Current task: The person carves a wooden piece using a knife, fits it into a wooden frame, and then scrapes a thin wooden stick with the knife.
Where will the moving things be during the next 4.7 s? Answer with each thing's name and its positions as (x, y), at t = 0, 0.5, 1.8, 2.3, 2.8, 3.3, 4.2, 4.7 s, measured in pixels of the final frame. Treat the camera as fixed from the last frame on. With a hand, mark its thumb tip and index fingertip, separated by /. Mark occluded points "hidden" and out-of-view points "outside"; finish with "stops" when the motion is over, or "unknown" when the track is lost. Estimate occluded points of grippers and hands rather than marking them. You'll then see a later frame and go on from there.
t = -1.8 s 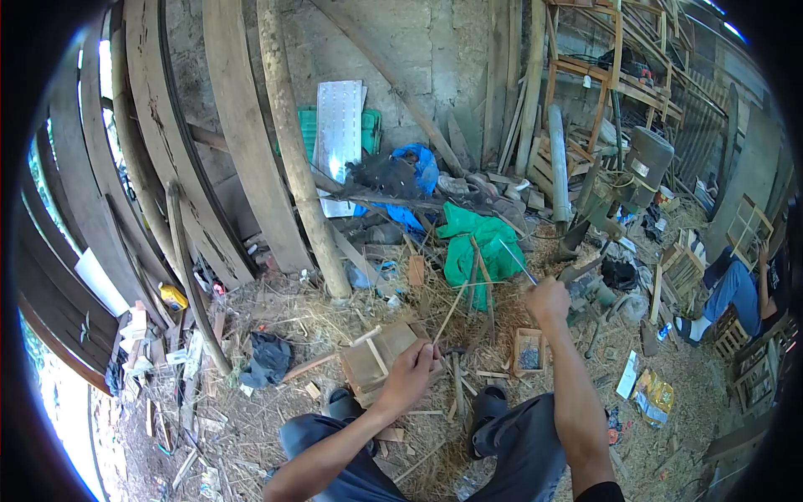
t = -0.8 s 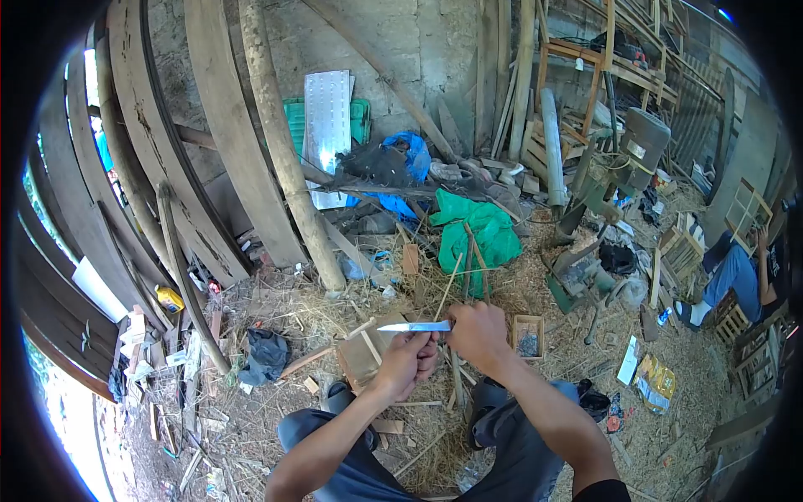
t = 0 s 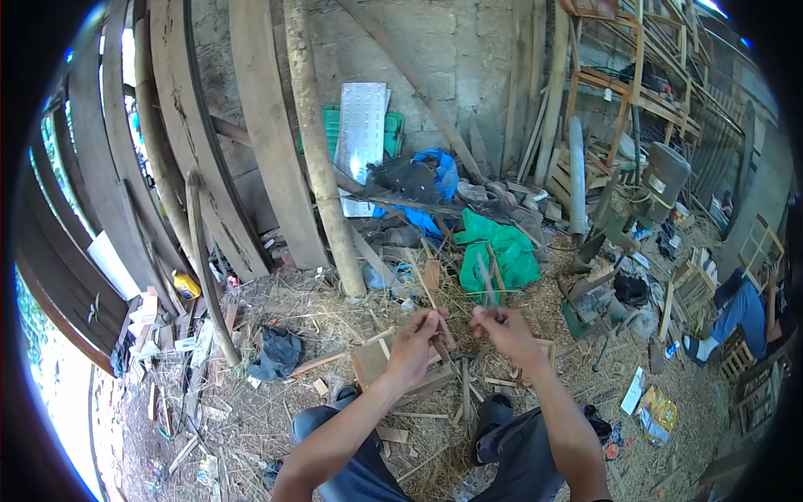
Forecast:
knife with dark handle: (487, 282) (517, 277) (483, 309) (514, 283) (459, 318) (491, 305) (455, 332) (498, 305)
thin wooden stick: (427, 292) (445, 314) (469, 311) (474, 313) (472, 305) (465, 306) (480, 303) (467, 305)
left hand: (432, 314)/(443, 315) (396, 304)/(400, 304) (449, 341)/(460, 333) (453, 345)/(463, 337) (449, 333)/(463, 326) (445, 334)/(459, 330) (453, 337)/(466, 337) (447, 333)/(458, 335)
right hand: (479, 313)/(478, 323) (490, 312)/(487, 320) (500, 321)/(505, 324) (528, 299)/(532, 303) (485, 320)/(488, 322) (504, 316)/(508, 315) (482, 329)/(486, 330) (507, 314)/(513, 316)

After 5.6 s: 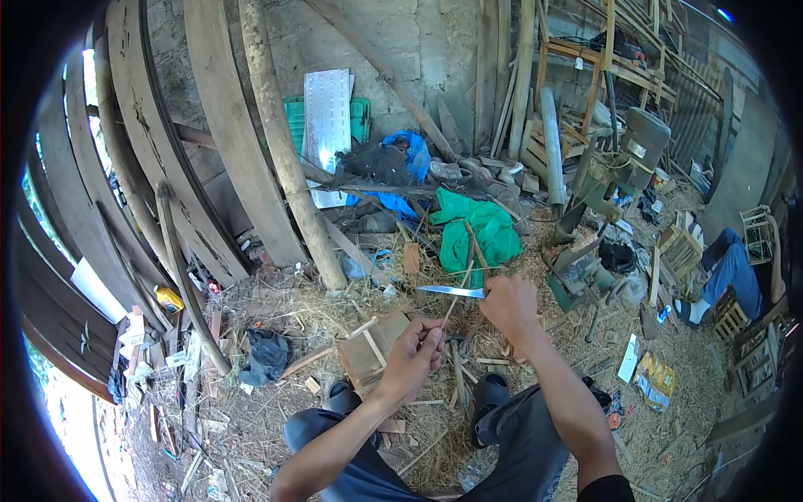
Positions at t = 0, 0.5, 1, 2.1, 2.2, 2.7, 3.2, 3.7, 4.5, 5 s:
knife with dark handle: (457, 291) (439, 316) (484, 283) (444, 287) (445, 279) (471, 299) (431, 316) (514, 264) (512, 261) (446, 288)
thin wooden stick: (457, 297) (458, 291) (448, 293) (386, 282) (382, 284) (435, 319) (454, 293) (440, 300) (422, 294) (438, 295)
left hand: (439, 330)/(446, 327) (438, 328)/(442, 325) (430, 328)/(435, 318) (405, 302)/(406, 298) (406, 305)/(407, 301) (416, 344)/(424, 336) (437, 331)/(446, 333) (429, 335)/(435, 335) (410, 328)/(417, 328) (423, 326)/(430, 326)
right hand: (488, 294)/(490, 295) (471, 312)/(473, 310) (493, 294)/(497, 295) (430, 314)/(431, 312) (429, 315)/(429, 312) (470, 302)/(463, 291) (460, 315)/(461, 314) (522, 273)/(527, 279) (522, 281)/(531, 287) (473, 294)/(477, 295)

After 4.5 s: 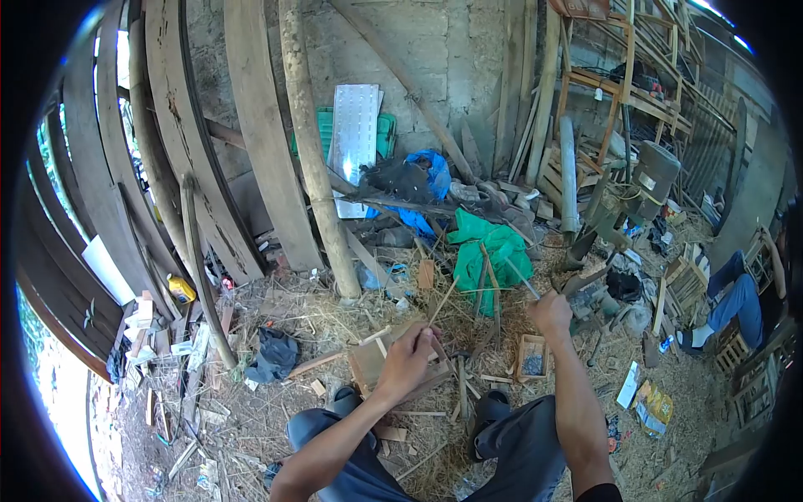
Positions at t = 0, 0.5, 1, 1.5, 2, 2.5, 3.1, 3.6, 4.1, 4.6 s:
knife with dark handle: (524, 281) (462, 302) (493, 284) (442, 314) (441, 323) (444, 325) (486, 306) (469, 306) (443, 324) (439, 329)
thin wooden stick: (442, 304) (456, 306) (421, 282) (457, 296) (459, 300) (458, 302) (446, 303) (454, 305) (459, 301) (465, 303)
left hand: (429, 333)/(435, 335) (441, 333)/(446, 334) (410, 315)/(420, 318) (443, 329)/(447, 325) (441, 335)/(452, 340) (441, 335)/(448, 338) (433, 330)/(437, 331) (441, 336)/(442, 337) (441, 332)/(450, 342) (447, 335)/(451, 344)
right hand: (532, 300)/(540, 306) (487, 309)/(490, 310) (504, 304)/(510, 306) (471, 314)/(479, 317) (466, 326)/(473, 328) (467, 329)/(472, 328) (496, 314)/(505, 318) (498, 309)/(502, 312) (467, 329)/(474, 328) (463, 334)/(470, 335)

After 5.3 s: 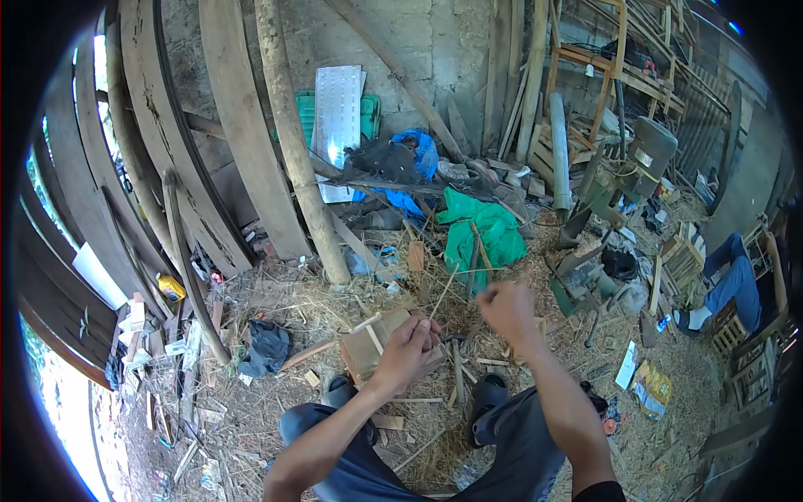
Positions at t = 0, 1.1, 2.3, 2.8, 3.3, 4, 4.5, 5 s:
knife with dark handle: (481, 289) (505, 278) (483, 258) (437, 315) (431, 331) (436, 328) (470, 288) (523, 260)
thin wooden stick: (444, 292) (453, 298) (452, 313) (446, 302) (458, 300) (458, 301) (458, 304) (467, 321)
left hand: (426, 323)/(437, 331) (433, 331)/(441, 343) (443, 337)/(444, 335) (435, 327)/(440, 305) (444, 336)/(449, 310) (445, 332)/(454, 311) (446, 332)/(454, 309) (452, 346)/(461, 326)
right hand: (485, 296)/(488, 298) (511, 279)/(517, 282) (462, 292)/(463, 303) (457, 316)/(465, 317) (464, 317)/(466, 317) (461, 320)/(467, 321) (493, 289)/(499, 293) (531, 272)/(536, 275)

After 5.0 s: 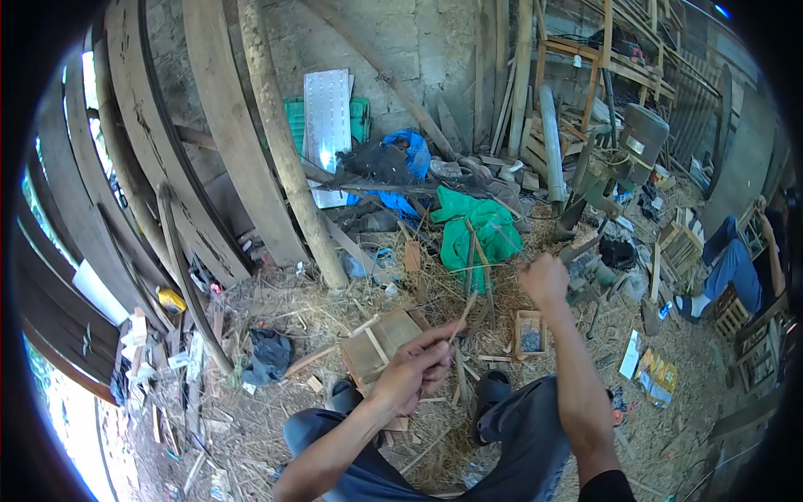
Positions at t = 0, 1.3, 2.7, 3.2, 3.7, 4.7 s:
knife with dark handle: (517, 255) (488, 263) (503, 239) (443, 296) (438, 306) (437, 304)
thin wooden stick: (462, 319) (458, 313) (441, 303) (450, 285) (450, 275) (453, 271)
left hand: (447, 345)/(456, 324) (439, 338)/(449, 311) (415, 331)/(419, 328) (435, 334)/(442, 327) (435, 325)/(441, 322) (434, 325)/(443, 317)
right hand: (526, 266)/(531, 269) (505, 276)/(511, 278) (469, 272)/(468, 275) (462, 304)/(466, 299) (460, 298)/(464, 300) (465, 296)/(470, 298)

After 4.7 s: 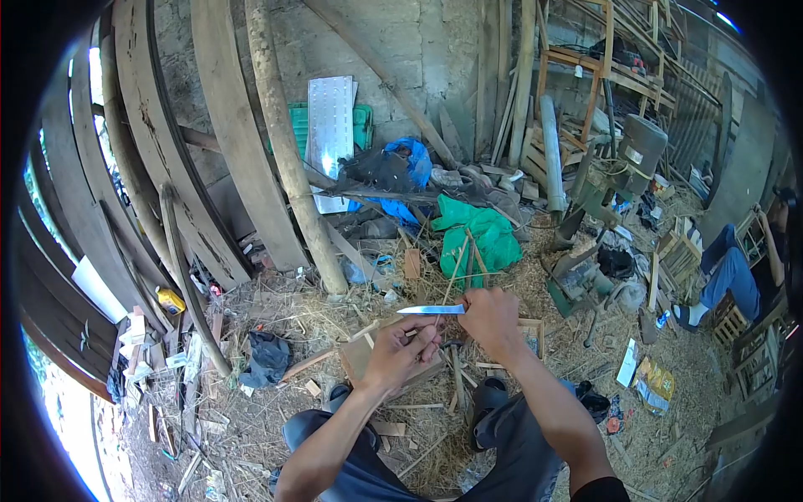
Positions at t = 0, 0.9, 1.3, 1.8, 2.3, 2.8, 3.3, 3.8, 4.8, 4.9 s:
knife with dark handle: (437, 310) (428, 323) (500, 276) (444, 300) (473, 272) (472, 270) (514, 245) (506, 256) (456, 287) (440, 307)
thin wooden stick: (453, 277) (450, 279) (448, 284) (463, 289) (454, 304) (462, 306) (457, 309) (448, 302) (442, 308) (447, 304)
left hand: (434, 329)/(442, 322) (430, 331)/(439, 330) (430, 332)/(438, 327) (442, 336)/(450, 329) (437, 337)/(445, 331) (442, 339)/(448, 335) (433, 343)/(439, 341) (432, 331)/(442, 311) stops
right hand: (464, 302)/(469, 305) (455, 320)/(456, 318) (503, 281)/(508, 284) (468, 300)/(473, 299) (496, 279)/(503, 283) (494, 280)/(504, 283) (489, 269)/(482, 282) (470, 285)/(462, 298) (476, 292)/(481, 294) (463, 303)/(467, 304)

